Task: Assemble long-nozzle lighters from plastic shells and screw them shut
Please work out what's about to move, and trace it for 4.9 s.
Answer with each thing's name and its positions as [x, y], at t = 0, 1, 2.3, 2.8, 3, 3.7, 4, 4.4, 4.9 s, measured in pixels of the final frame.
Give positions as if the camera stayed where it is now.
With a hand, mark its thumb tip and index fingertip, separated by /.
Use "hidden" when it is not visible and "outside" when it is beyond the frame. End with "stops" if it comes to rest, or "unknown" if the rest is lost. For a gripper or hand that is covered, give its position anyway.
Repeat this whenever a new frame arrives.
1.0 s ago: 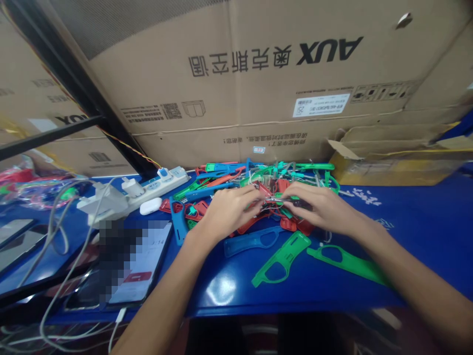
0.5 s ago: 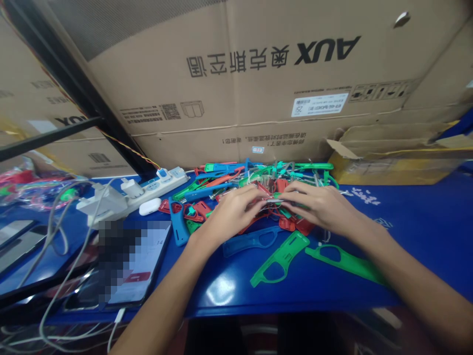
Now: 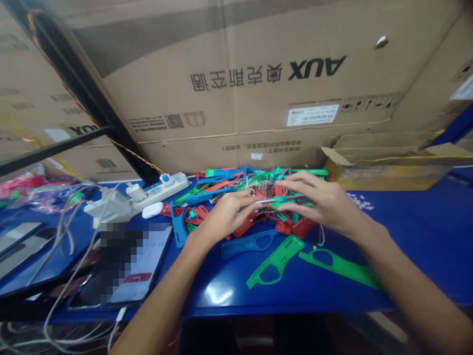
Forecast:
metal lighter nozzle with teal collar and wires: [269, 201] [212, 250] [218, 279] [213, 269] [212, 265] [212, 262] [212, 263] [210, 270] [210, 274]
green lighter shell half, open side up: [277, 261] [277, 261] [269, 254] [263, 256] [263, 256] [255, 260] [254, 260] [256, 262] [256, 264]
left hand: [261, 205]/[268, 206] [247, 276]/[266, 275] [241, 278]/[251, 267] [232, 271]/[241, 265] [228, 268]/[237, 260] [228, 263]/[236, 256] [228, 263]/[237, 256] [230, 267]/[240, 259] [233, 269]/[242, 262]
right hand: [284, 205]/[276, 186] [252, 291]/[246, 272] [303, 261]/[286, 252] [302, 272]/[290, 262] [286, 275]/[279, 261] [274, 262]/[267, 255] [271, 265]/[265, 260] stops

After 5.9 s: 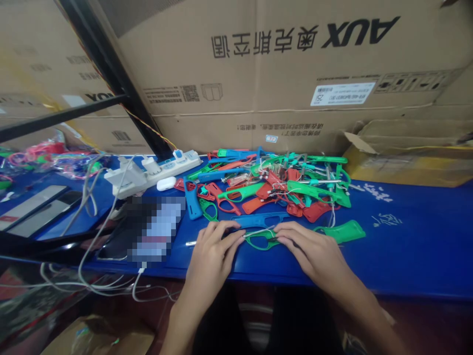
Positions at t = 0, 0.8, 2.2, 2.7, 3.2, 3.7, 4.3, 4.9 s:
green lighter shell half, open side up: [265, 238] [268, 235] [272, 232] stops
left hand: [240, 239]/[247, 233] [239, 238]/[248, 233] [239, 239]/[248, 233] [239, 238]/[247, 233] [240, 239]/[247, 233] [272, 247]/[275, 233] [269, 237]/[273, 238] [270, 235]/[270, 237]
right hand: [283, 239]/[276, 239] [283, 244]/[273, 237] [304, 248]/[276, 237] [298, 242]/[275, 233] [289, 245]/[276, 237] [295, 239]/[276, 237] [286, 238]/[275, 235] [287, 238]/[274, 238]

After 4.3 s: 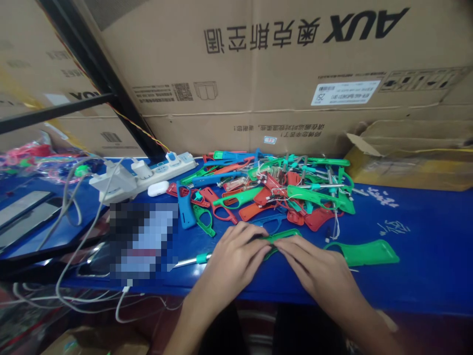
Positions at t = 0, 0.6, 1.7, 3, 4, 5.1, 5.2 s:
metal lighter nozzle with teal collar and wires: [208, 257] [209, 258] [218, 254] [216, 251] [214, 253] [218, 249] [218, 249]
green lighter shell half, open side up: [272, 242] [272, 242] [268, 244] [268, 246] [273, 253] [274, 260] [275, 262]
left hand: [269, 249]/[273, 249] [270, 247]/[270, 249] [231, 254]/[236, 248] [236, 251]/[244, 249] [235, 256]/[246, 250] stops
right hand: [288, 251]/[275, 246] [288, 250]/[274, 249] [286, 254]/[277, 250] [287, 258]/[278, 254] [263, 244]/[263, 241] [268, 245]/[266, 252] [270, 247]/[269, 254]

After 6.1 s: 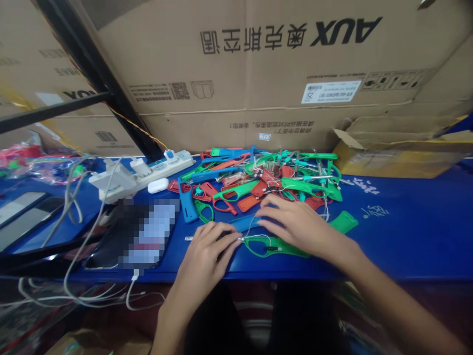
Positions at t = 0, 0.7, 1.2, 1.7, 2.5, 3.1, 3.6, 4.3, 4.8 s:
metal lighter nozzle with teal collar and wires: [220, 240] [215, 242] [216, 241] [216, 240] [219, 238] [219, 237] [219, 235] [215, 249] [215, 249]
left hand: [239, 242]/[245, 239] [257, 240]/[263, 235] [254, 234]/[258, 235] [259, 232]/[257, 234] [240, 236]/[242, 233] [234, 236]/[239, 238] [232, 237]/[237, 239] [245, 251]/[251, 253] [251, 243]/[249, 249]
right hand: [261, 225]/[258, 222] [272, 249]/[268, 238] [273, 248]/[267, 239] [272, 250]/[271, 240] [273, 250]/[267, 241] [272, 251]/[268, 243] [271, 255]/[267, 245] [271, 258]/[271, 253] [272, 260]/[266, 249]

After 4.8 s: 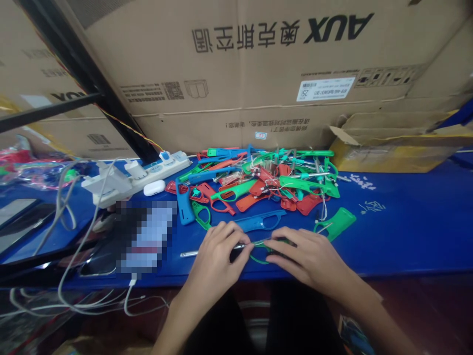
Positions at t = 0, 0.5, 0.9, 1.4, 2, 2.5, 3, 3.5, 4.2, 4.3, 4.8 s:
left hand: [250, 243]/[249, 248] [250, 239]/[247, 244] [250, 239]/[247, 246] [249, 236]/[253, 242] [251, 238]/[260, 241] [236, 253]/[242, 247] [243, 248]/[244, 251] [242, 248]/[246, 246] [234, 253]/[257, 245] stops

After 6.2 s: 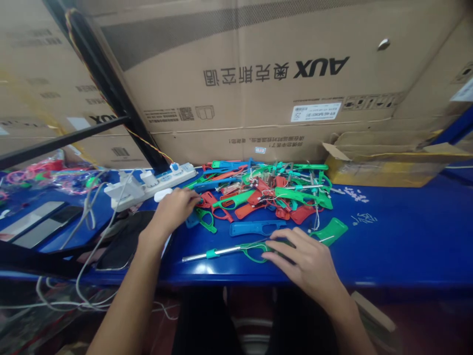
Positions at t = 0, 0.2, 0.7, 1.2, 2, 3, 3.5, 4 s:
small teal plastic trigger: hidden hidden hidden [235, 230] [258, 250] stops
left hand: [197, 199]/[199, 201] [199, 191]/[198, 193] [198, 194]/[200, 198] [230, 228]/[229, 202] [255, 251]/[258, 248] [256, 247]/[251, 251] [254, 246]/[259, 249] [247, 250]/[253, 240]
right hand: [267, 253]/[266, 248] [268, 253]/[267, 249] [268, 254]/[269, 248] [274, 263]/[269, 247] [283, 257]/[272, 256] [278, 258]/[274, 261] [289, 257]/[263, 250] [284, 258]/[262, 252]

